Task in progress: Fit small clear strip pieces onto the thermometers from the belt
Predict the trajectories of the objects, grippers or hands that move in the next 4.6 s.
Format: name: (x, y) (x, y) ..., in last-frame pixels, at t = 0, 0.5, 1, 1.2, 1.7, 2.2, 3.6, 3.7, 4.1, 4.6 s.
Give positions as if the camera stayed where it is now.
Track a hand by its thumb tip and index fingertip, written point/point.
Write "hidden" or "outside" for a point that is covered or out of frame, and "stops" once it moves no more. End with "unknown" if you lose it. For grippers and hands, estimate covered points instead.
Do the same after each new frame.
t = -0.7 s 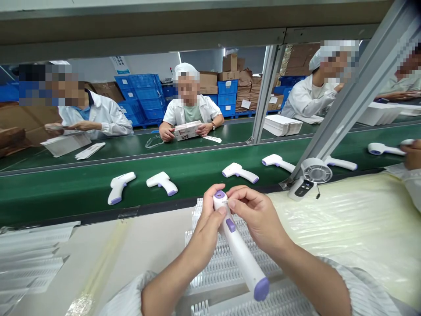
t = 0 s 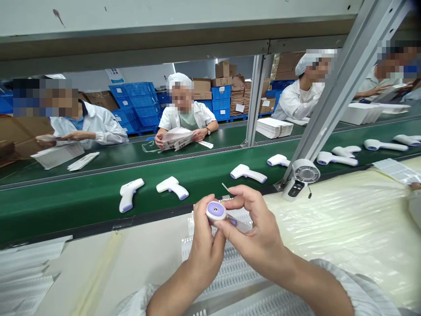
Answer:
white and purple thermometer: (227, 218) (231, 251) (239, 253) (240, 253) (236, 252) (235, 175) (261, 173) stops
white and purple thermometer: (130, 193) (130, 193) (130, 193) (130, 193) (130, 193) (130, 193) (179, 246) (192, 246) (225, 255) (226, 253)
small clear strip piece: (226, 188) (224, 201) (220, 211) (220, 210) (219, 211) hidden hidden hidden hidden hidden
small clear strip piece: hidden hidden hidden hidden hidden hidden hidden (227, 218) (222, 212) (221, 211)
left hand: (222, 218)/(213, 198) (218, 208)/(211, 187) (219, 211)/(213, 190) (218, 208)/(214, 190) (214, 207)/(215, 197) (195, 177)/(191, 167) (200, 196)/(197, 181) (212, 206)/(208, 187) (222, 216)/(220, 196) (218, 207)/(221, 197)
right hand: (219, 220)/(225, 192) (227, 198)/(229, 202) (219, 209)/(224, 214) (218, 209)/(224, 214) (217, 209)/(228, 207) (243, 186)/(240, 178) (220, 283)/(222, 289) (226, 229)/(232, 233) (222, 209)/(225, 213) (222, 209)/(226, 213)

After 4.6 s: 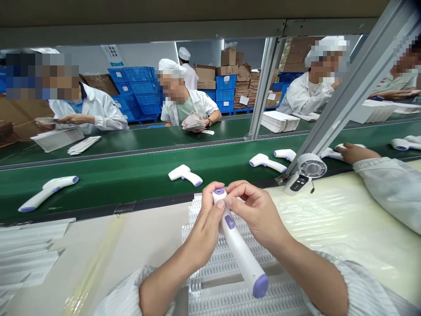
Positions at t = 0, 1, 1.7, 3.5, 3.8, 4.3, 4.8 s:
white and purple thermometer: (239, 242) (233, 168) (279, 152) (279, 152) (279, 152) (279, 152) hidden
white and purple thermometer: hidden hidden (82, 195) (181, 247) (241, 225) (249, 226) (249, 224)
left hand: (220, 196)/(223, 188) (178, 172)/(171, 160) (188, 175)/(180, 160) (223, 189)/(216, 176) (236, 191)/(230, 176) (226, 188)/(226, 177) (223, 185)/(225, 177)
right hand: (224, 199)/(228, 203) (243, 172)/(239, 161) (212, 288)/(206, 295) unknown

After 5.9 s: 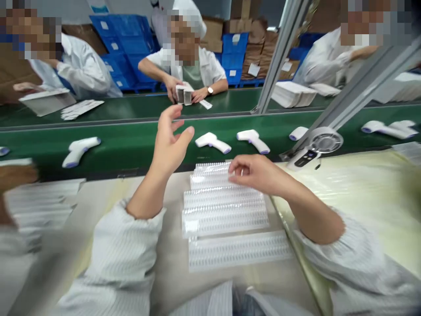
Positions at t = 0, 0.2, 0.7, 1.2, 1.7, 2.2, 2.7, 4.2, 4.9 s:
white and purple thermometer: (80, 149) (80, 149) (80, 149) (80, 149) (116, 124) (211, 149) (238, 199) (204, 146) (240, 140)
small clear strip piece: hidden hidden hidden hidden hidden (245, 145) (227, 161) hidden hidden
left hand: (194, 132)/(181, 109) (198, 132)/(188, 110) (201, 135)/(195, 114) (198, 145)/(197, 129) (134, 129)/(122, 127) (199, 137)/(199, 133) (228, 163)/(226, 151) (181, 126)/(176, 121) (167, 124)/(154, 107)
right hand: (229, 178)/(229, 176) (210, 233)/(208, 236) (203, 244)/(199, 251) (206, 260)/(200, 276) (202, 201)/(203, 199) (255, 139)/(250, 148) (226, 159)/(230, 165) (220, 151)/(203, 159) (223, 169)/(221, 170)

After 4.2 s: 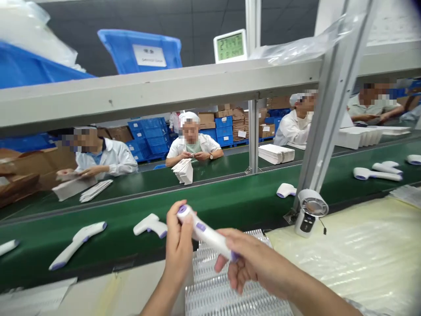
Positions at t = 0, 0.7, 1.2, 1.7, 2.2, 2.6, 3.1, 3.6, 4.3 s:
white and purple thermometer: (207, 233) (239, 216) stops
white and purple thermometer: hidden (116, 244) (116, 244) (116, 244) (163, 221) (246, 280) (249, 276) (248, 272) (210, 205)
small clear strip piece: hidden hidden hidden hidden (234, 211) (230, 230) (228, 232) (226, 232) hidden
left hand: (188, 211)/(184, 202) (177, 204)/(168, 192) (176, 204)/(169, 189) (176, 211)/(173, 203) (163, 203)/(159, 196) (236, 237)/(229, 217) (231, 234)/(226, 217) (223, 228)/(221, 218) (184, 209)/(176, 195)
right hand: (221, 234)/(209, 239) (230, 246)/(229, 248) outside (240, 226)/(243, 227) (234, 211)/(234, 213) (230, 229)/(236, 234) (228, 233)/(232, 236) (224, 231)/(232, 235) (215, 214)/(211, 208)

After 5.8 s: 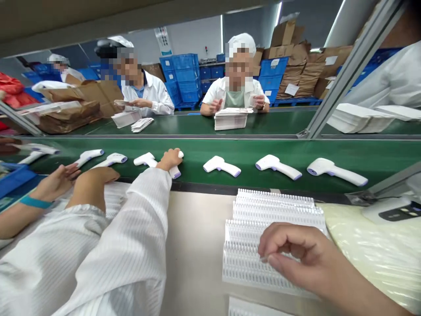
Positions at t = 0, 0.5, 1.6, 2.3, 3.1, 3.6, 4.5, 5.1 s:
white and purple thermometer: hidden (345, 267) (356, 263) (226, 163) (388, 201) stops
sheet of clear strip pieces: (257, 308) (257, 308) (257, 308) (257, 308) (316, 315) outside outside (302, 311)
small clear strip piece: (264, 258) (302, 199) (310, 200) hidden hidden hidden hidden hidden
right hand: (265, 258)/(268, 267) (307, 199)/(307, 205) (310, 199)/(316, 202) (236, 169)/(234, 161) outside outside outside (362, 313)/outside

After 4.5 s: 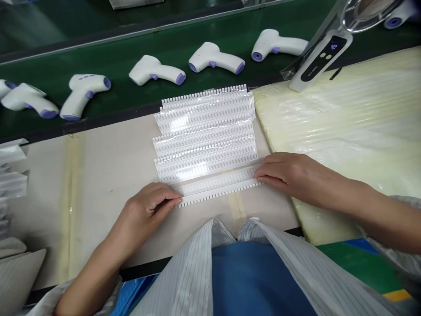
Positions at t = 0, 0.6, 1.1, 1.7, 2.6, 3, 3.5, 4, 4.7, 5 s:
sheet of clear strip pieces: (218, 187) (215, 185) (210, 185) (207, 185) (210, 184) (210, 184) (207, 187) (208, 194) (181, 211) (181, 211)
left hand: (179, 199)/(181, 201) (172, 197)/(180, 194) (172, 194)/(179, 188) (167, 192)/(181, 192) (181, 205)/(202, 191) (188, 200)/(208, 188) (141, 206)/(168, 202) (185, 198)/(189, 191) (156, 196)/(165, 195) (140, 184)/(152, 177)
right hand: (259, 177)/(256, 188) (254, 168)/(249, 175) (257, 175)/(245, 176) (248, 174)/(243, 176) (249, 185)/(229, 185) (238, 190)/(233, 192) (273, 179)/(259, 187) (244, 185)/(238, 182) (247, 171)/(241, 183) (241, 121)/(237, 126)

